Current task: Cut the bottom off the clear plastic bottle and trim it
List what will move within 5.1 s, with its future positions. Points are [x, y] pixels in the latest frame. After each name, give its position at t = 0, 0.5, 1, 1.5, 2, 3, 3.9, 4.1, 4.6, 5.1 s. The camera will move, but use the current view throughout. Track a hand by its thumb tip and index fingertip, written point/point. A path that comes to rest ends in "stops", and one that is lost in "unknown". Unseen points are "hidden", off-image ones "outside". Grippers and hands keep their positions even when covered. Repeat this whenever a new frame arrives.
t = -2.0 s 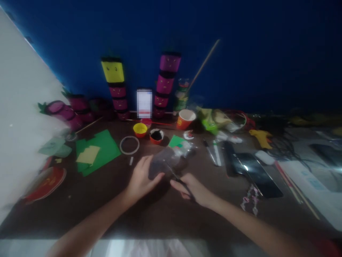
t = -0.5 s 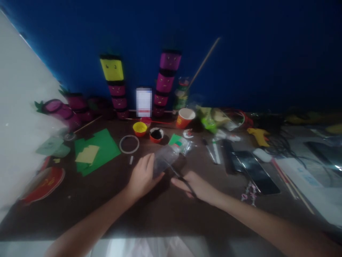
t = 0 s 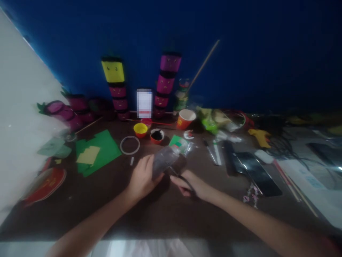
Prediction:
clear plastic bottle: [168, 158] [168, 158] [166, 157] [174, 151] [173, 150] [176, 154] [181, 159] [183, 162] [180, 158] [176, 158]
black-handled scissors: [180, 177] [179, 176] [179, 175] [183, 173] [182, 169] [188, 171] [197, 175] [197, 179] [193, 173] [189, 172]
left hand: [160, 171]/[156, 155] [161, 172]/[156, 155] [160, 170]/[153, 152] [165, 165]/[161, 146] [165, 162]/[163, 145] [168, 167]/[166, 150] [172, 173]/[169, 154] [171, 177]/[168, 156] [171, 172]/[169, 154] [168, 170]/[167, 154]
right hand: [169, 175]/[183, 191] [169, 176]/[182, 188] [167, 175]/[179, 187] [172, 171]/[184, 183] [172, 167]/[185, 181] [177, 170]/[191, 186] [191, 173]/[206, 193] [195, 177]/[202, 194] [188, 170]/[202, 192] [185, 169]/[195, 191]

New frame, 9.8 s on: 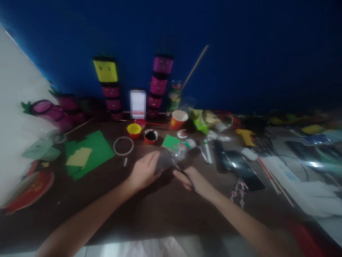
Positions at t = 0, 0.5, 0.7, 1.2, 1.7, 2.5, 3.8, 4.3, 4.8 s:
black-handled scissors: [181, 171] [181, 171] [180, 170] [181, 171] [182, 171] [183, 169] [183, 178] [180, 177] [179, 175]
right hand: [172, 170]/[186, 186] [173, 169]/[186, 186] [172, 170]/[185, 183] [173, 168]/[185, 188] [172, 170]/[190, 187] [173, 167]/[187, 183] [174, 177]/[184, 193] [170, 176]/[184, 191] [171, 174]/[184, 187]

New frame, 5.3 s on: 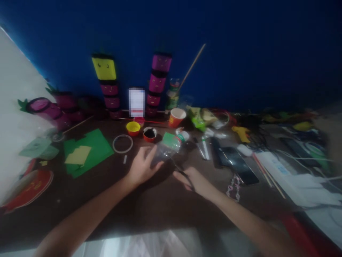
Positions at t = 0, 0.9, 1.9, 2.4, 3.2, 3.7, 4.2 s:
clear plastic bottle: [165, 150] [166, 154] [167, 153] [155, 135] [157, 128] [167, 149] [170, 157]
black-handled scissors: [180, 171] [179, 170] [185, 175] [188, 162] [192, 150] stops
black and yellow utility knife: [216, 153] [216, 153] [216, 153] [216, 153] [216, 153] [218, 146] [227, 146]
left hand: [160, 161]/[158, 145] [161, 163]/[158, 150] [161, 165]/[159, 149] [150, 148]/[145, 133] [139, 135]/[149, 135] [156, 150]/[153, 144] [157, 154]/[150, 145]
right hand: [172, 171]/[187, 185] [168, 169]/[179, 182] [175, 173]/[189, 187] unknown

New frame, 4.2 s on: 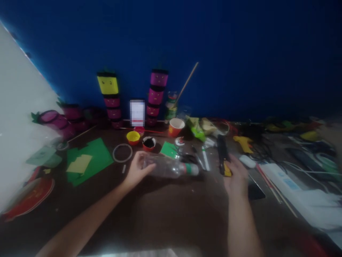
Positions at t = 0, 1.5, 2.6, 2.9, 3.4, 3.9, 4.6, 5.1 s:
clear plastic bottle: [168, 167] [170, 164] [168, 157] [168, 158] [169, 158] stops
black and yellow utility knife: [224, 157] [201, 165] [188, 181] [186, 184] [183, 182] [180, 176] [184, 183] [183, 183]
left hand: [154, 164]/[148, 155] [162, 176]/[158, 161] [160, 169]/[159, 152] [161, 170]/[159, 153] [159, 171]/[163, 156] [152, 166]/[165, 158] stops
right hand: [224, 159]/[227, 153] [203, 177]/[203, 164] [195, 190]/[191, 174] [195, 193]/[190, 176] [195, 193]/[187, 175] stops

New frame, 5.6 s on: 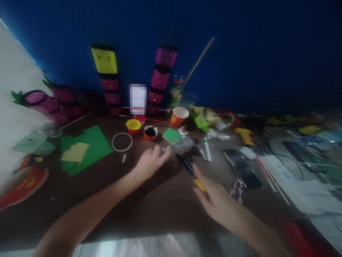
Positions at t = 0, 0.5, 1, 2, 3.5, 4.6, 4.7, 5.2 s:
black and yellow utility knife: [192, 175] [195, 173] [192, 174] [198, 172] [192, 171] [189, 164] [195, 166] [202, 169]
left hand: [154, 156]/[168, 148] [154, 156]/[168, 147] [154, 156]/[168, 146] [160, 160]/[166, 143] [158, 158]/[167, 145] [160, 159]/[165, 141] [161, 161]/[166, 142] [163, 164]/[166, 144]
right hand: [197, 185]/[192, 165] [204, 184]/[195, 168] [198, 187]/[192, 169] [205, 182]/[197, 162] [202, 183]/[192, 161] [200, 177]/[191, 155] [203, 176]/[193, 155] [212, 176]/[202, 158]

